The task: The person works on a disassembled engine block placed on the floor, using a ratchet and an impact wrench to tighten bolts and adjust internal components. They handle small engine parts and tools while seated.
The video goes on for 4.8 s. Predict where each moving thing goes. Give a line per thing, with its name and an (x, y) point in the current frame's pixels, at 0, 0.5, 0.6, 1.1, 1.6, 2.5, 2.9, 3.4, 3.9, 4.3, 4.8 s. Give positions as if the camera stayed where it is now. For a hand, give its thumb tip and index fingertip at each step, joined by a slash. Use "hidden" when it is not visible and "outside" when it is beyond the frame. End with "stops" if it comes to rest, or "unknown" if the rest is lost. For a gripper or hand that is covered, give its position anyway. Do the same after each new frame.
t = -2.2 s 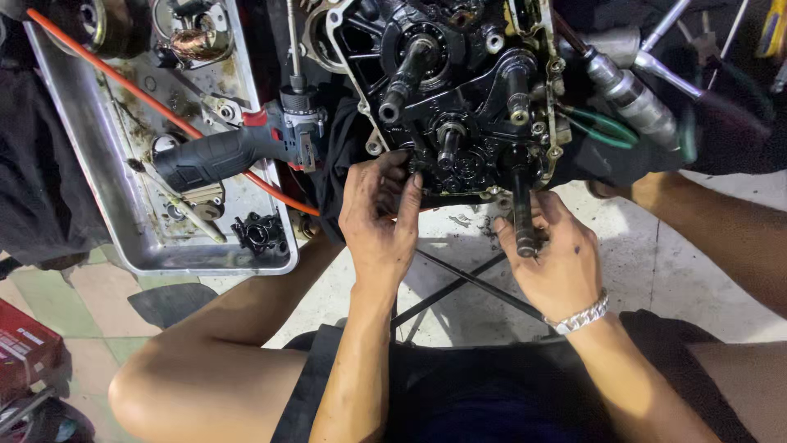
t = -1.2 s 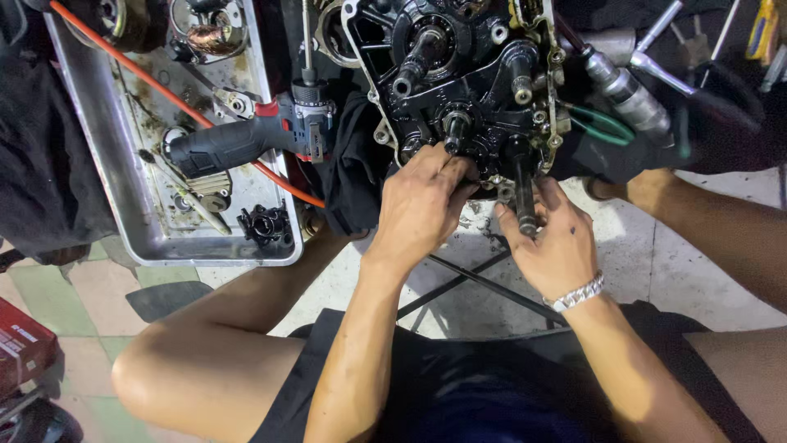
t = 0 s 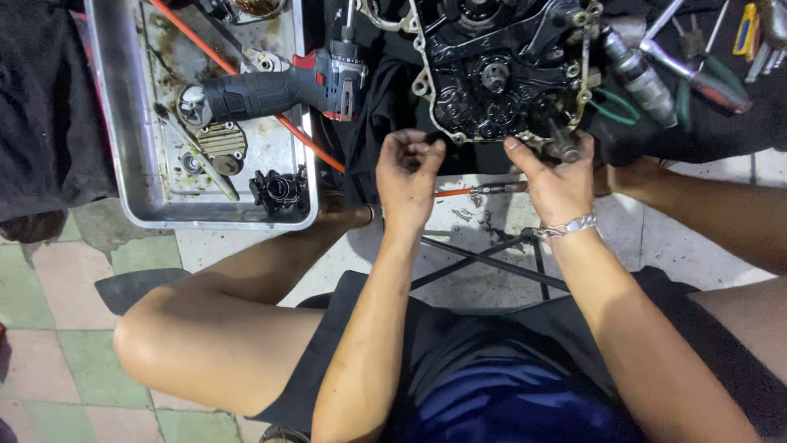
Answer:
left hand: (440, 143)/(424, 139) (443, 146)/(435, 143) (441, 147)/(433, 144) (452, 136)/(435, 147) (460, 128)/(433, 146) (451, 127)/(430, 138) (441, 124)/(432, 136) (431, 176)/(421, 145) (430, 177)/(419, 159) (420, 168)/(424, 147) (443, 198)/(435, 179)
right hand: (510, 139)/(550, 123) (501, 151)/(520, 139) (502, 152)/(525, 136) (500, 151)/(519, 139) (495, 150)/(535, 129) (498, 148)/(536, 130) (496, 145)/(536, 127) (487, 178)/(514, 145) (496, 159)/(511, 153) (648, 76)/(647, 81) (670, 31)/(723, 7)

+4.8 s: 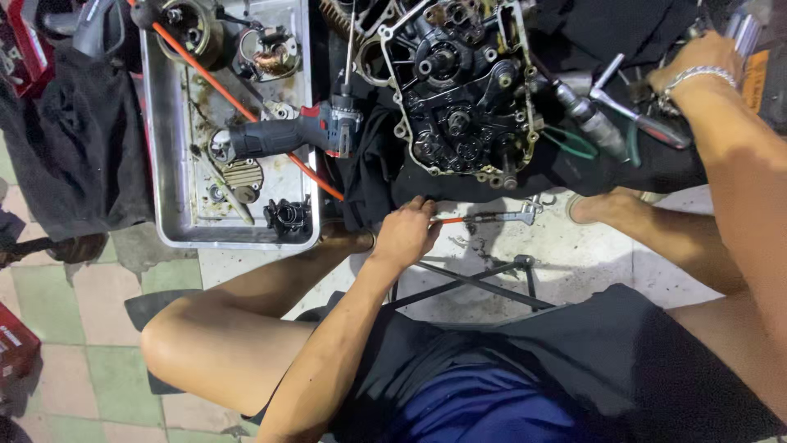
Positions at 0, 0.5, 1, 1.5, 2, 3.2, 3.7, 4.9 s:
long silver hex key: hidden hidden (469, 266) (423, 182) (391, 182) (433, 186) (451, 174) (446, 184)
left hand: (438, 225)/(431, 207) (442, 234)/(435, 218) (469, 233)/(476, 241) (437, 179)/(433, 174) (444, 184)/(442, 175) (435, 174)/(443, 192) (451, 175)/(447, 176) (450, 184)/(436, 180)
right hand: (651, 77)/(699, 55) (677, 51)/(693, 49) (483, 281)/(483, 263) (466, 246)/(471, 235) (468, 243)/(472, 230) (459, 245)/(466, 238) (459, 259)/(467, 246) (530, 128)/(533, 105)

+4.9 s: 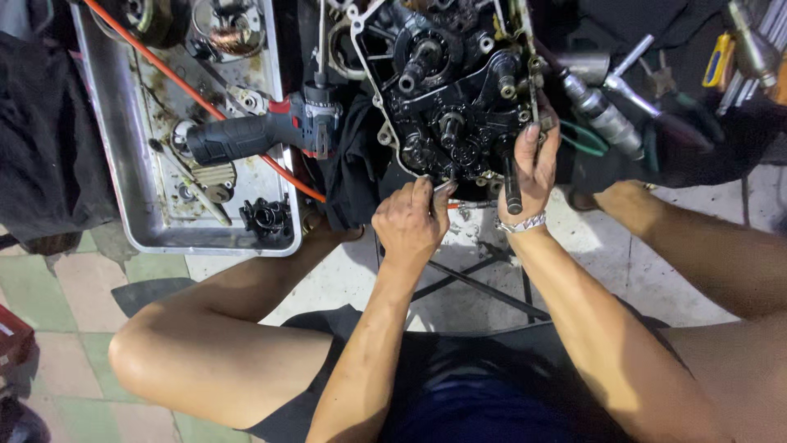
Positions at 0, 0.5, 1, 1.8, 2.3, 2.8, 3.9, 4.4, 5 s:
long silver hex key: (440, 187) (422, 194) (429, 206) (440, 195) (447, 202) (443, 205) (412, 211) (403, 230) (403, 230)
large steel socket tube: (584, 68) (584, 68) (584, 68) (584, 68) (584, 68) (584, 68) (584, 68) (582, 51) (631, 121)
short silver rod: (632, 55) (632, 55) (632, 55) (632, 55) (632, 55) (632, 55) (622, 57) outside outside
left hand: (444, 186)/(429, 183) (357, 93)/(358, 92) (362, 41)/(357, 37) (350, 55)/(356, 59) (385, 77)/(335, 91) (454, 189)/(441, 182) (435, 187)/(420, 203) (396, 182)/(398, 177) (370, 105)/(381, 91)
right hand: (534, 127)/(537, 97) (454, 199)/(415, 184) (445, 196)/(412, 227) (460, 195)/(423, 224) (460, 191)/(429, 218) (480, 201)/(508, 186) (592, 114)/(603, 75) (621, 70)/(620, 27) (674, 155)/(659, 108)

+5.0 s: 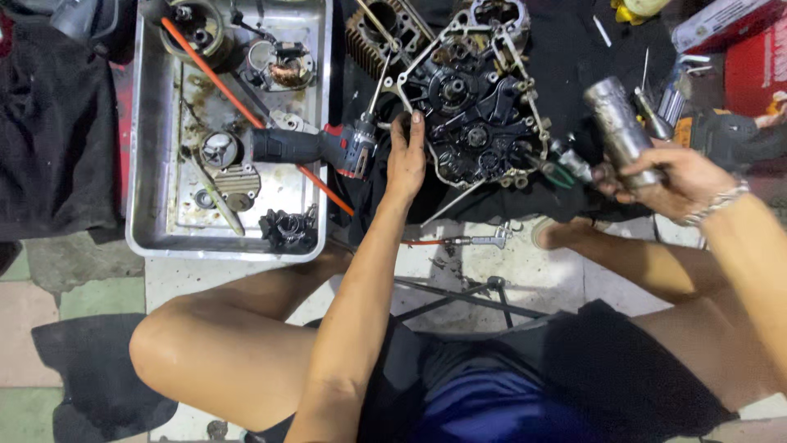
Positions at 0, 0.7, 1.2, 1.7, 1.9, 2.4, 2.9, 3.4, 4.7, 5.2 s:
open engine block: (473, 108) (483, 94) (499, 97) (497, 98) (483, 102) (491, 92) stops
long silver hex key: (451, 204) (451, 204) (451, 204) (451, 204) (451, 204) (451, 204) (558, 186) (574, 171) (522, 183) (515, 179)
large steel socket tube: (621, 133) (433, 197) (409, 223) (521, 272) (625, 219) (597, 92) (614, 84) stops
left hand: (415, 116)/(409, 113) (449, 92)/(403, 80) (468, 100)/(417, 65) (466, 95)/(421, 73) (450, 109)/(403, 89) (497, 190)/(473, 190) (493, 158)/(513, 184) (515, 173)/(519, 181) (514, 194)/(506, 178) (497, 171)/(507, 157)
right hand: (632, 171)/(614, 145) (479, 219)/(499, 184) (456, 223)/(469, 189) (555, 302)/(577, 277) (621, 249)/(654, 228) (573, 118)/(611, 89) (564, 227)/(552, 214) (518, 257)/(516, 243) (485, 169)/(481, 170) (491, 175)/(484, 176)

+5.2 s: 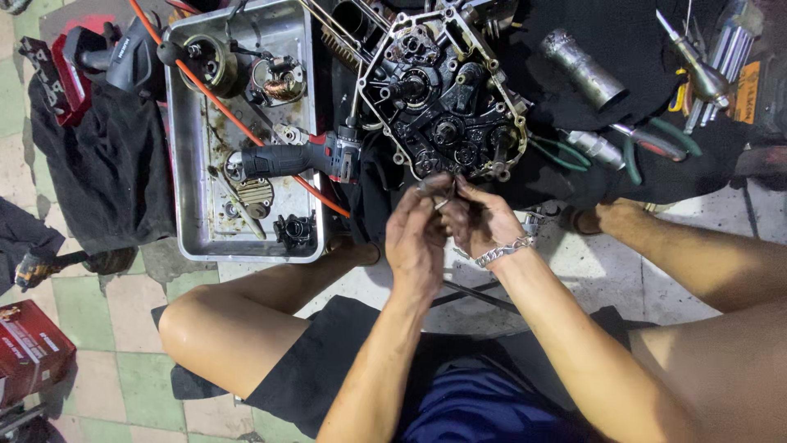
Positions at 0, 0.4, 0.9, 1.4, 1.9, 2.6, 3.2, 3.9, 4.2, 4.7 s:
long silver hex key: (443, 203) (450, 215) (446, 207) (462, 207) (457, 216) (453, 218) (445, 215) (451, 227) (446, 218) (448, 227)
left hand: (429, 195)/(445, 178) (458, 234)/(456, 203) (435, 191)/(452, 181) (472, 204)/(454, 207) (468, 229)/(473, 203) (467, 228)/(464, 203) (431, 212)/(456, 201) (456, 231)/(462, 205) (456, 205)/(441, 215) (447, 231)/(440, 219)

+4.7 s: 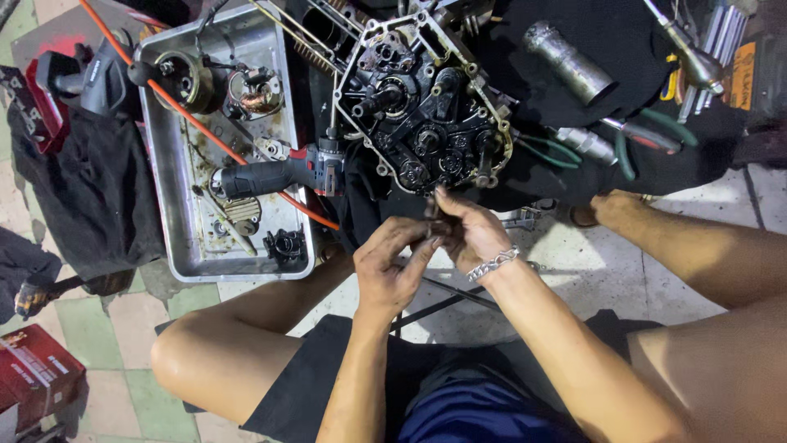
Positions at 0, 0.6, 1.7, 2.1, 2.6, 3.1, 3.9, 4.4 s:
long silver hex key: (437, 234) (435, 236) (434, 223) (419, 239) (406, 254) (406, 258) (461, 245) (455, 239)
small dark bolt: (432, 206) (427, 201) (439, 181) (429, 188) (384, 205) (272, 240) hidden hidden
left hand: (436, 239)/(427, 227) (436, 232)/(427, 216) (435, 200)/(439, 167) (427, 207)/(427, 178) (392, 213)/(383, 200) (288, 249)/(279, 232) (421, 185)/(394, 160) (433, 180)/(402, 157)
right hand: (443, 193)/(439, 199) (448, 203)/(433, 206) (441, 210)/(433, 217) (427, 230)/(422, 236) (407, 253)/(404, 255) (403, 261)/(402, 262) (460, 250)/(470, 240) (453, 254)/(464, 246)

